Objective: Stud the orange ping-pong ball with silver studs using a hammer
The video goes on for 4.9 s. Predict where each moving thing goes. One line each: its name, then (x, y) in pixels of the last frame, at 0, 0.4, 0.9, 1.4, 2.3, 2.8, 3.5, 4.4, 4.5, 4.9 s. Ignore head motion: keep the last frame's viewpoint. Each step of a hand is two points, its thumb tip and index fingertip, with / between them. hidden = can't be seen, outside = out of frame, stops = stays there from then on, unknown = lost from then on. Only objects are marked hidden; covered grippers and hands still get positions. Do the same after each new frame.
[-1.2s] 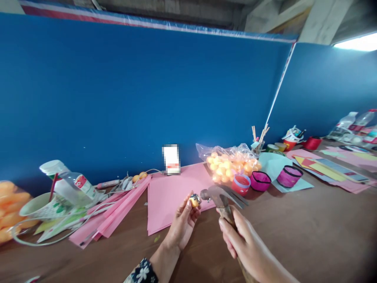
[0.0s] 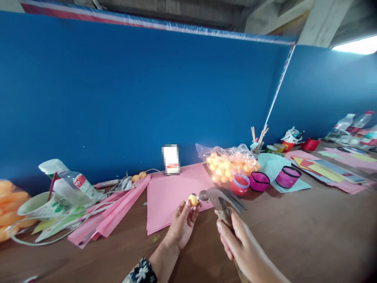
claw hammer with wooden handle: (226, 219) (223, 219) (225, 218) (224, 217) (226, 218) (224, 220) (282, 234) (289, 226) (286, 225) (286, 225)
right hand: (219, 223)/(218, 217) (218, 223)/(216, 217) (218, 223)/(216, 218) (218, 222)/(218, 220) (218, 224)/(215, 219) (218, 225)/(216, 219) (272, 232)/(266, 225) (272, 217)/(263, 206) (259, 210)/(250, 198) (212, 200)/(209, 202)

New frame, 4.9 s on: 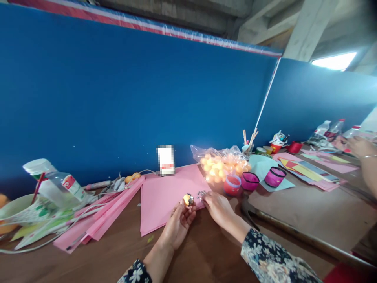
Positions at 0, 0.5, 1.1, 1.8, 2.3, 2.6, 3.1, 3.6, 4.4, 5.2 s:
left hand: (185, 201)/(190, 200) (184, 200)/(188, 198) (186, 202)/(185, 195) stops
right hand: (206, 199)/(203, 202) (203, 198)/(200, 199) (201, 198)/(197, 198) (198, 196)/(198, 197) (198, 196)/(198, 197) (199, 196)/(198, 196) (198, 197)/(198, 198) (201, 195)/(198, 196) (199, 197)/(197, 197) (196, 199)/(195, 201)

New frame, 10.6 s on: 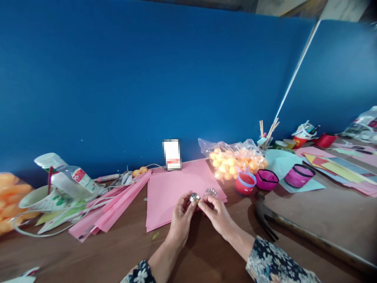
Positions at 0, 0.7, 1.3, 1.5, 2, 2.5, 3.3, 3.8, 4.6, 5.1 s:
right hand: (200, 202)/(199, 207) (200, 202)/(200, 208) (199, 202)/(199, 207) (199, 202)/(199, 208) (200, 201)/(201, 199) (200, 202)/(200, 198) (198, 208)/(198, 198) (199, 203)/(198, 193) (197, 210)/(196, 195) (199, 206)/(197, 193)

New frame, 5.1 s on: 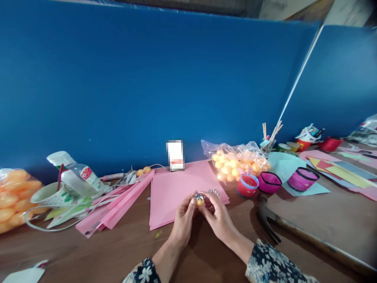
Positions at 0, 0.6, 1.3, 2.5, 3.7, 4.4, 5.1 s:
right hand: (201, 205)/(200, 193) (202, 206)/(198, 195) (200, 209)/(200, 198) (203, 205)/(202, 194) (226, 185)/(223, 183) (210, 197)/(207, 200) (210, 196)/(207, 199)

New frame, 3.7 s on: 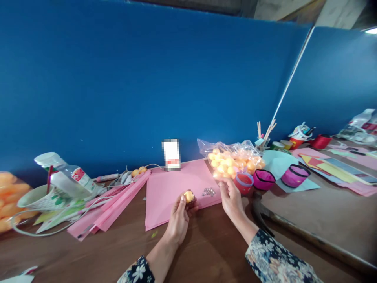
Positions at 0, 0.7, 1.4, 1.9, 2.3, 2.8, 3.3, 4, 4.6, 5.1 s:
small silver stud: hidden hidden hidden hidden hidden (202, 191) (199, 194) (198, 198) stops
left hand: (184, 196)/(190, 191) (185, 199)/(192, 196) (183, 199)/(190, 197) (184, 199)/(189, 192) (185, 200)/(186, 190) (188, 198)/(186, 190) (191, 201)/(188, 189) (192, 201)/(190, 190) (195, 203)/(191, 191) (196, 203)/(192, 192)
right hand: (221, 183)/(218, 181) (206, 196)/(203, 198) (206, 195)/(203, 198) (205, 195)/(202, 196) (206, 196)/(202, 195) (203, 191)/(203, 191) (201, 194)/(201, 195) (198, 198)/(199, 200) (198, 200)/(197, 204) (198, 201)/(198, 204)

